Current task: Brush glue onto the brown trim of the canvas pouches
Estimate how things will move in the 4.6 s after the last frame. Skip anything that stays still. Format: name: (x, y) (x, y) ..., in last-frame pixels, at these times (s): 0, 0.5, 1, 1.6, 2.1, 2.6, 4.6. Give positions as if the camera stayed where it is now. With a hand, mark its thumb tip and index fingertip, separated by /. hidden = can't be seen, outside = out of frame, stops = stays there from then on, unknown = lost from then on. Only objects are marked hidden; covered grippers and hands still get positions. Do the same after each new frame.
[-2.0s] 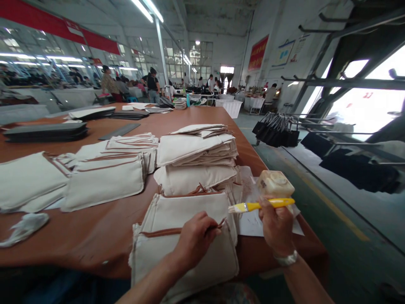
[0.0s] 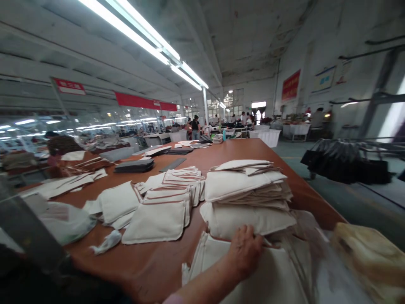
yellow glue brush: hidden outside outside outside (388, 293) outside outside
canvas pouch with brown trim: (244, 275) (249, 275) (254, 276) (253, 282) (264, 290) (266, 296) (185, 223)
left hand: (262, 252)/(256, 246) (278, 248)/(280, 245) (278, 244)/(279, 245) (281, 260)/(282, 267) (290, 276)/(292, 287) outside (227, 230)/(227, 230)

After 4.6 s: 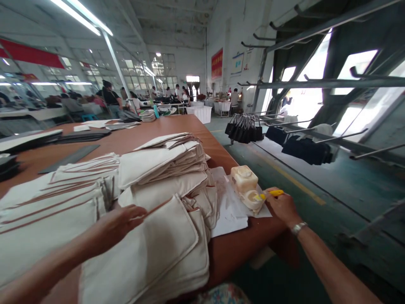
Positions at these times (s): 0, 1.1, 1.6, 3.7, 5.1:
yellow glue brush: (270, 194) hidden (227, 223) (264, 223) (234, 211)
canvas pouch with brown trim: (140, 253) (156, 268) (157, 271) (21, 264) (21, 264)
canvas pouch with brown trim: hidden hidden hidden (161, 257) (166, 279)
left hand: (142, 216)/(146, 215) (185, 229)/(187, 228) (190, 240)/(191, 239) (180, 221)/(179, 220) (192, 239)/(190, 246)

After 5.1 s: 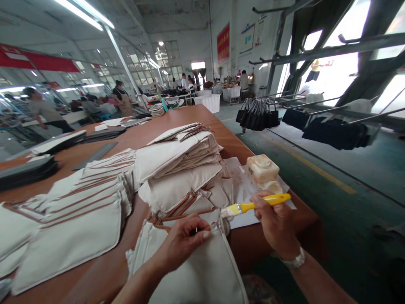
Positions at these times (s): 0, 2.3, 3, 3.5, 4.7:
yellow glue brush: (256, 204) (338, 203) (299, 186) (281, 186) hidden
canvas pouch with brown trim: (189, 267) (70, 246) stops
left hand: (211, 233)/(210, 239) (144, 189)/(149, 201) (209, 229)/(209, 230) (197, 250)/(206, 239) (204, 229)/(208, 223)
right hand: (255, 196)/(252, 203) (331, 195)/(328, 204) (295, 181)/(296, 185) (276, 186)/(276, 188) unknown

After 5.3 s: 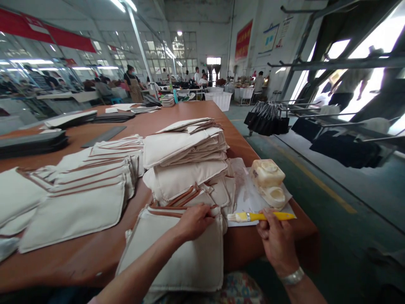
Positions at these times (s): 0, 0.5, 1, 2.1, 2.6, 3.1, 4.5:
yellow glue brush: (261, 217) (253, 219) (261, 216) hidden hidden (338, 203) hidden
canvas pouch with brown trim: (172, 252) (172, 253) (165, 258) (121, 298) (79, 213) stops
canvas pouch with brown trim: hidden hidden (176, 230) (176, 230) (176, 230) (177, 232) (186, 240)
left hand: (211, 220)/(210, 221) (207, 226)/(207, 228) (206, 251)/(210, 249) (179, 256)/(166, 256) (72, 185)/(80, 177) (201, 207)/(204, 202) (208, 212)/(209, 216)
right hand: (263, 211)/(264, 216) (251, 211)/(248, 216) (264, 207)/(260, 212) unknown

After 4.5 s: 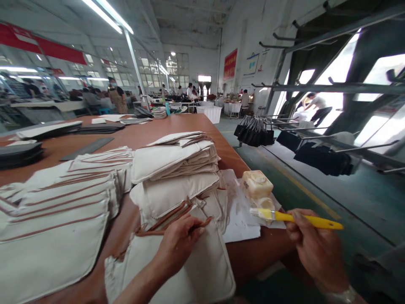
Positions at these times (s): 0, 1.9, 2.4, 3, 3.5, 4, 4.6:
yellow glue brush: hidden hidden (334, 221) (340, 231) (328, 225) (288, 202) (288, 215)
canvas pouch with brown trim: (177, 263) (208, 272) (192, 283) (196, 277) (185, 285) (190, 262) (190, 270)
left hand: (201, 229)/(202, 233) (229, 234)/(223, 233) (166, 208)/(163, 214) (211, 237)/(211, 239) (196, 279)/(201, 279) (201, 230)/(203, 231) (215, 234)/(214, 238)

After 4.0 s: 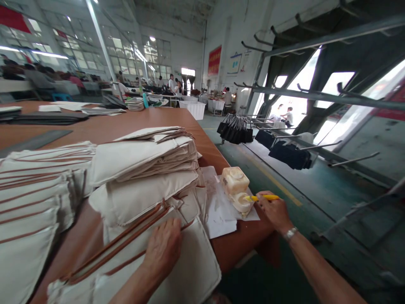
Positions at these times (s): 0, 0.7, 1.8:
yellow glue brush: (261, 198) (261, 210) (237, 233)
canvas pouch with brown trim: (161, 272) (161, 281) (161, 298)
left hand: (176, 234)/(178, 234) (190, 236)/(189, 240) (190, 250)/(193, 258)
right hand: (258, 195)/(256, 197) (259, 209)/(255, 208) (241, 226)/(237, 231)

